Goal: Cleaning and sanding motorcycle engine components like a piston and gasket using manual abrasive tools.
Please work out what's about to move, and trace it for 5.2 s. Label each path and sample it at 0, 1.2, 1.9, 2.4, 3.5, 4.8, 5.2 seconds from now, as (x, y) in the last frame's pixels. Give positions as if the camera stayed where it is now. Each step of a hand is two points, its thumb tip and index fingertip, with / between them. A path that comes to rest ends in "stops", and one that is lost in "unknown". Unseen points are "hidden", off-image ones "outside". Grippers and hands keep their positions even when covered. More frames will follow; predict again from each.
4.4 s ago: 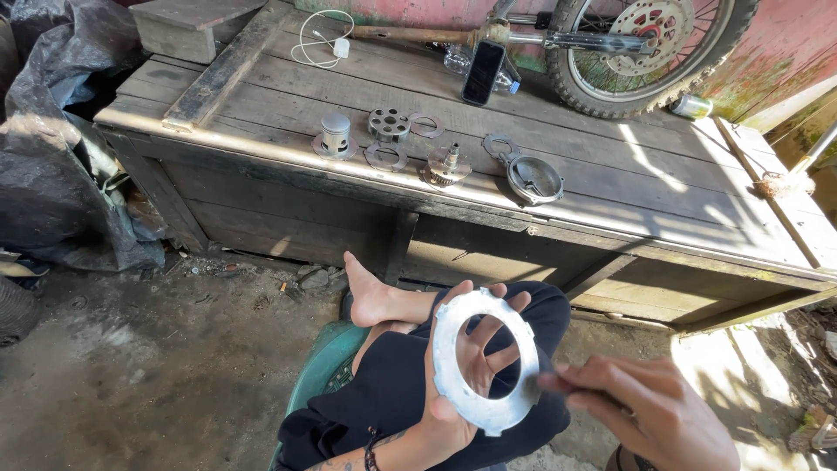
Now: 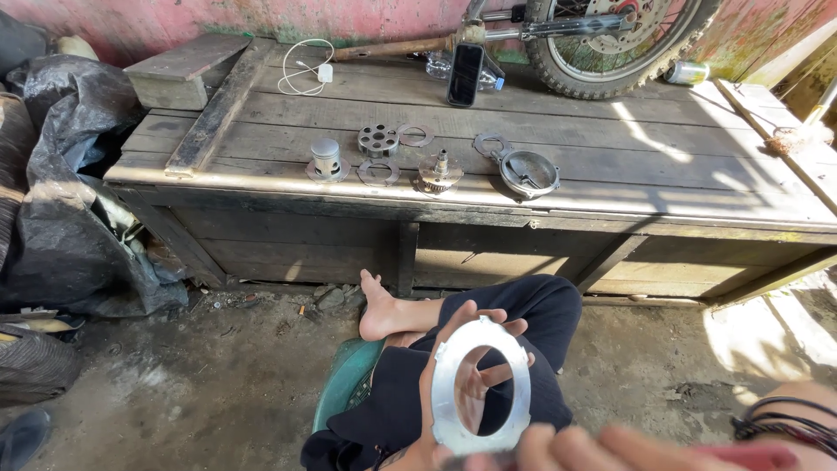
silver toothed clutch plate ring: (481, 389) (499, 408) (497, 406) (491, 405) (491, 408) (430, 358) (512, 318)
small dark abrasive pad: hidden (495, 380) (495, 381) (487, 429) (496, 387) (475, 409) (572, 371)
left hand: (453, 421)/(471, 308) outside/(494, 319) outside/(490, 319) outside/(488, 318) outside/(486, 324) (421, 461)/(416, 297) (502, 403)/(538, 235)

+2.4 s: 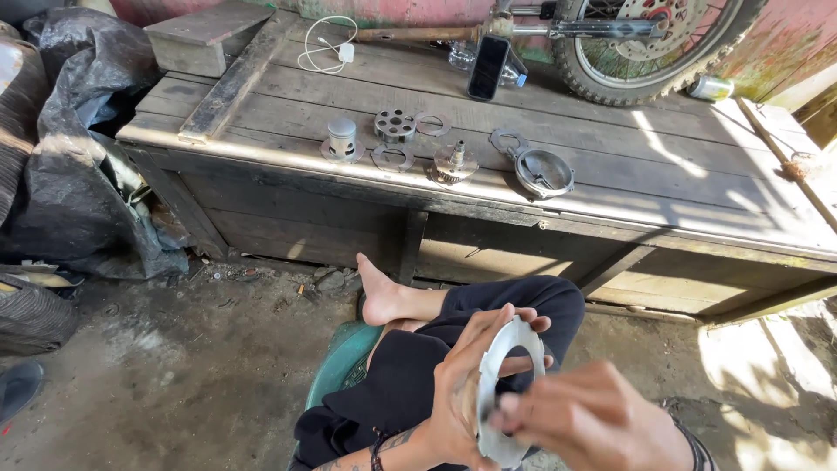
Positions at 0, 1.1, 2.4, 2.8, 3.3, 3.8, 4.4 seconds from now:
silver toothed clutch plate ring: (510, 391) (510, 394) (457, 337) (536, 307) (597, 232) (822, 265) outside
small dark abrasive pad: (498, 416) (510, 375) (488, 395) (589, 367) (658, 230) outside outside
left hand: outside/(509, 306) outside/(507, 311) (444, 439)/(445, 276) (529, 389)/(581, 222) (579, 297)/(643, 178) (800, 247)/outside outside
right hand: (517, 425)/(509, 394) (521, 392)/(516, 363) (526, 412)/(498, 375) (542, 377)/(557, 337) (628, 254)/(606, 247) outside outside

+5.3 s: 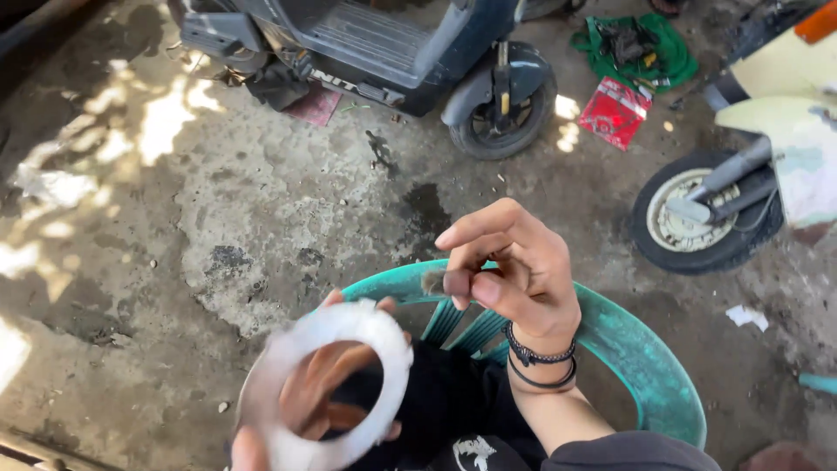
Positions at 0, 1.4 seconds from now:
silver toothed clutch plate ring: (327, 386) (456, 292)
left hand: (272, 422)/(339, 293) (445, 348)/(436, 256)
right hand: (475, 275)/(449, 238) (470, 314)/(470, 284)

